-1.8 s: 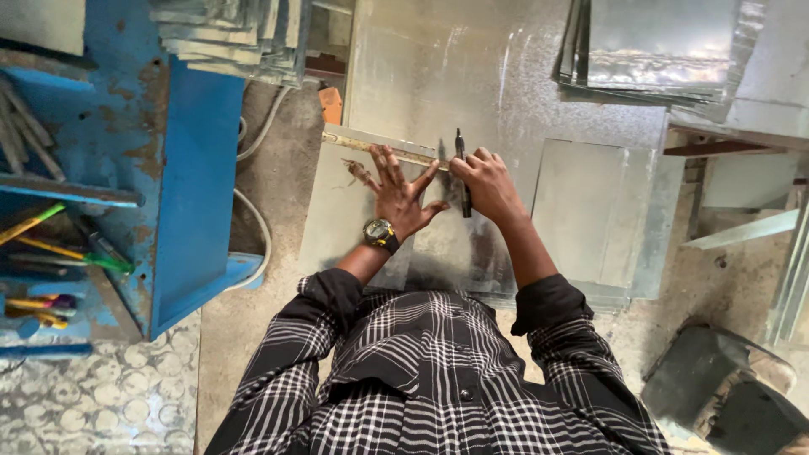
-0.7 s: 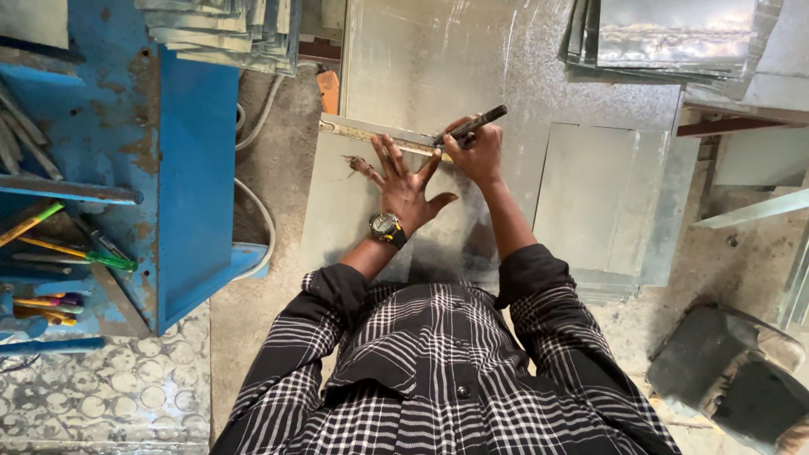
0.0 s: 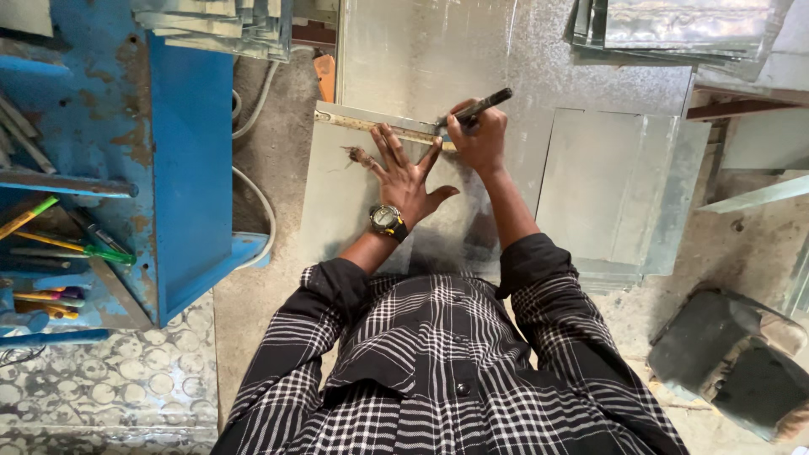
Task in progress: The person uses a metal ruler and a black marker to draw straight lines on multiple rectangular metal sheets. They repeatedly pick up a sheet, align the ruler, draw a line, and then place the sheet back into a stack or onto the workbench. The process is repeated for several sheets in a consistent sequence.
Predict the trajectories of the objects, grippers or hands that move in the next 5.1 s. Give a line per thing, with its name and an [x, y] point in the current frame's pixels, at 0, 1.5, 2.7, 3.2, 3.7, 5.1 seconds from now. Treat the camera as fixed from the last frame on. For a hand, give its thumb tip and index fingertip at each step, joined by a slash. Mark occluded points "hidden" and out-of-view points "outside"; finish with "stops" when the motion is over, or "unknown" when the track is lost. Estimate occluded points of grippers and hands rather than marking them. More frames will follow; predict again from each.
black marker: [477, 109] [434, 234] [438, 216] [442, 214] [514, 213] [611, 285]
metal measuring tape: [386, 129] [365, 219] [367, 210] [368, 210] [493, 202] [607, 260]
rectangular metal sheet: [367, 190] [367, 190] [367, 190] [367, 190] [351, 160] outside
rectangular metal sheet: [605, 187] [605, 187] [605, 187] [605, 187] [605, 187] [548, 186]
left hand: [457, 193]/[440, 133] [421, 265]/[410, 223] [427, 251]/[416, 208] [414, 236]/[407, 198] [303, 210]/[285, 203] [506, 145]/[491, 142]
right hand: [452, 116]/[455, 114] [436, 245]/[411, 223] [439, 227]/[435, 219] [448, 225]/[427, 208] [498, 220]/[509, 214] [595, 264]/[617, 279]

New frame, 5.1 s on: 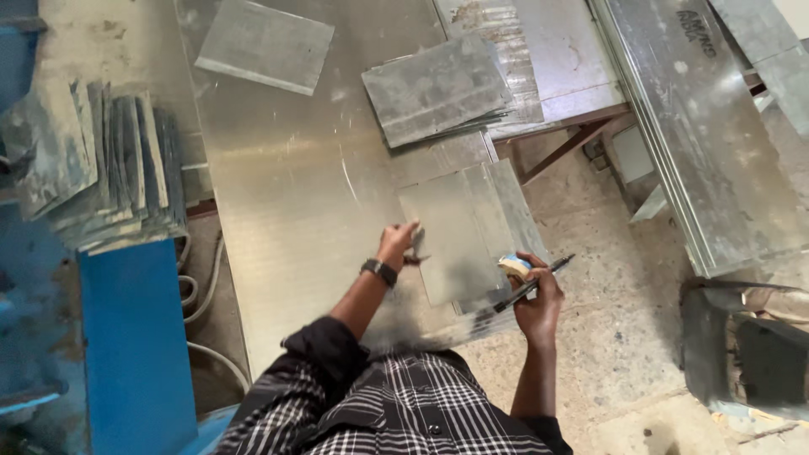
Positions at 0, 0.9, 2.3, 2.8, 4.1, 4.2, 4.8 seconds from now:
black marker: [531, 284] [436, 284] [344, 220] [339, 220] [351, 261] [355, 279] [362, 300]
metal measuring tape: [514, 267] [413, 276] [287, 245] [282, 243] [293, 290] [296, 307] [311, 327]
rectangular metal sheet: [458, 235] [279, 295] [225, 299] stops
left hand: [414, 223]/[409, 227] [245, 274]/[249, 279] [233, 264]/[223, 272] [325, 250]/[308, 233] [349, 300]/[330, 273] [355, 322]/[338, 293] [362, 337]/[350, 311]
right hand: [510, 274]/[529, 277] [412, 286]/[422, 280] [351, 227]/[326, 218] [341, 227]/[329, 221] [358, 268]/[328, 257] [363, 287]/[345, 282] [368, 307]/[349, 303]

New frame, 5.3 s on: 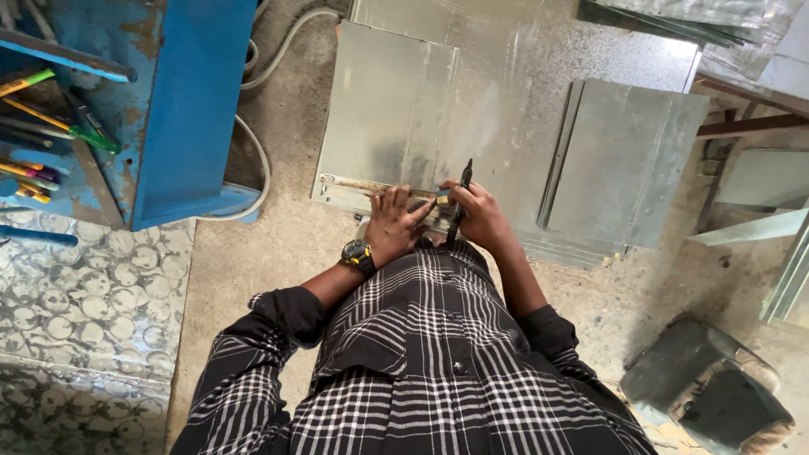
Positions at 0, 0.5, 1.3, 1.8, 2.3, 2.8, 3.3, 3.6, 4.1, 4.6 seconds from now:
black marker: [459, 202] [458, 203] [484, 126] [480, 91] [508, 102] [510, 77] [495, 62] [491, 59] [485, 65] [484, 65]
metal measuring tape: [389, 190] [389, 191] [402, 111] [404, 77] [417, 85] [416, 88] [410, 85] [407, 86] stops
left hand: [425, 228]/[432, 200] [421, 227]/[431, 201] [440, 157]/[451, 123] [453, 120]/[453, 90] [459, 125]/[453, 96] [464, 127]/[458, 94] stops
right hand: [457, 211]/[450, 197] [456, 211]/[453, 202] [482, 138]/[466, 112] [477, 103]/[467, 81] [505, 115]/[496, 96] [494, 80]/[496, 65] [469, 74]/[470, 69] [465, 72]/[466, 67] stops

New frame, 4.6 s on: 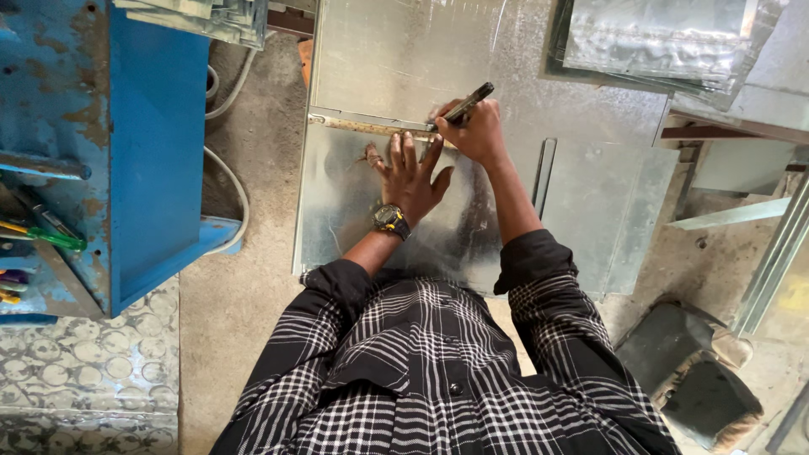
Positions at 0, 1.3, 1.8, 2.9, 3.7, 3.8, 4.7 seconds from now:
black marker: [463, 107] [466, 146] [439, 219] [432, 219] [450, 225] [449, 228] [435, 214]
metal measuring tape: [382, 130] [387, 131] [364, 201] [362, 212] [366, 209] [366, 210] [360, 200]
left hand: [448, 169]/[439, 135] [447, 171]/[439, 136] [426, 238]/[411, 201] [421, 245]/[408, 208] [418, 265]/[408, 210] [419, 267]/[412, 212] [402, 242]/[416, 209]
right hand: [440, 119]/[440, 113] [454, 158]/[455, 131] [426, 223]/[424, 202] [424, 230]/[422, 209] [444, 233]/[436, 213] [445, 235]/[437, 216] [415, 215]/[418, 205]

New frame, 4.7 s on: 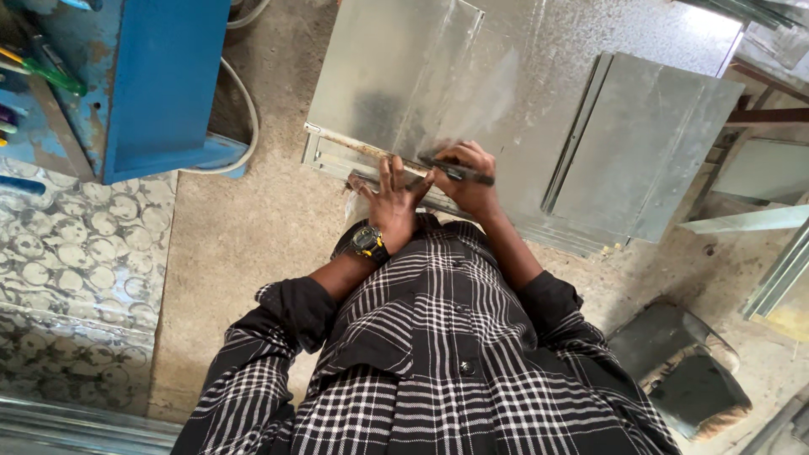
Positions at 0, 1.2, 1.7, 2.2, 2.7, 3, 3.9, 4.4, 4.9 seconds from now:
black marker: [458, 171] [459, 169] [459, 170] [467, 163] [458, 179] [457, 184] [552, 192] [557, 222] [536, 257]
metal measuring tape: [375, 152] [373, 150] [373, 151] [380, 151] [380, 150] [383, 154] [532, 191] [540, 214] [522, 250]
rectangular metal sheet: [394, 70] [394, 70] [394, 70] [394, 70] [394, 70] [394, 70] [369, 15] outside outside
left hand: [411, 204]/[433, 170] [408, 204]/[430, 170] [409, 193]/[431, 164] [407, 200]/[434, 164] [406, 199]/[434, 164] [412, 188]/[425, 158] [249, 13]/[258, 22] outside outside
right hand: [437, 169]/[442, 159] [436, 168]/[443, 159] [438, 166]/[441, 159] [454, 155]/[454, 138] [434, 187]/[444, 163] [441, 188]/[445, 170] [520, 182]/[545, 180] [528, 211]/[552, 206] [509, 248]/[534, 249]

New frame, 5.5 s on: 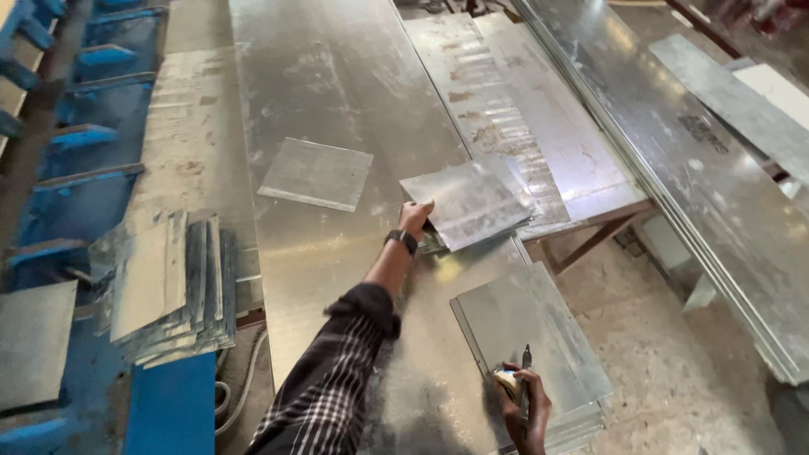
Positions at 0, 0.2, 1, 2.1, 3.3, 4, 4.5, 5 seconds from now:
black marker: [525, 385] [518, 362] [372, 366] [342, 345] [369, 320] [372, 322] [377, 411] [389, 423]
metal measuring tape: [507, 378] [500, 359] [361, 376] [308, 340] [314, 326] [314, 329] [321, 429] [325, 430]
rectangular metal sheet: [465, 202] [408, 239] [276, 396] [257, 373] stops
left hand: [432, 198]/[428, 203] [386, 296]/[377, 263] [337, 445]/outside [285, 342]/[287, 348] [274, 334]/[267, 338] [271, 339]/[265, 344] [272, 441]/[265, 446] [272, 433]/[268, 437]
right hand: [498, 381]/[514, 374] [491, 361]/[508, 352] [357, 383]/[355, 364] [340, 345]/[331, 342] [369, 319]/[359, 317] [369, 321]/[361, 319] [384, 415]/[368, 410] [386, 422]/[378, 419]

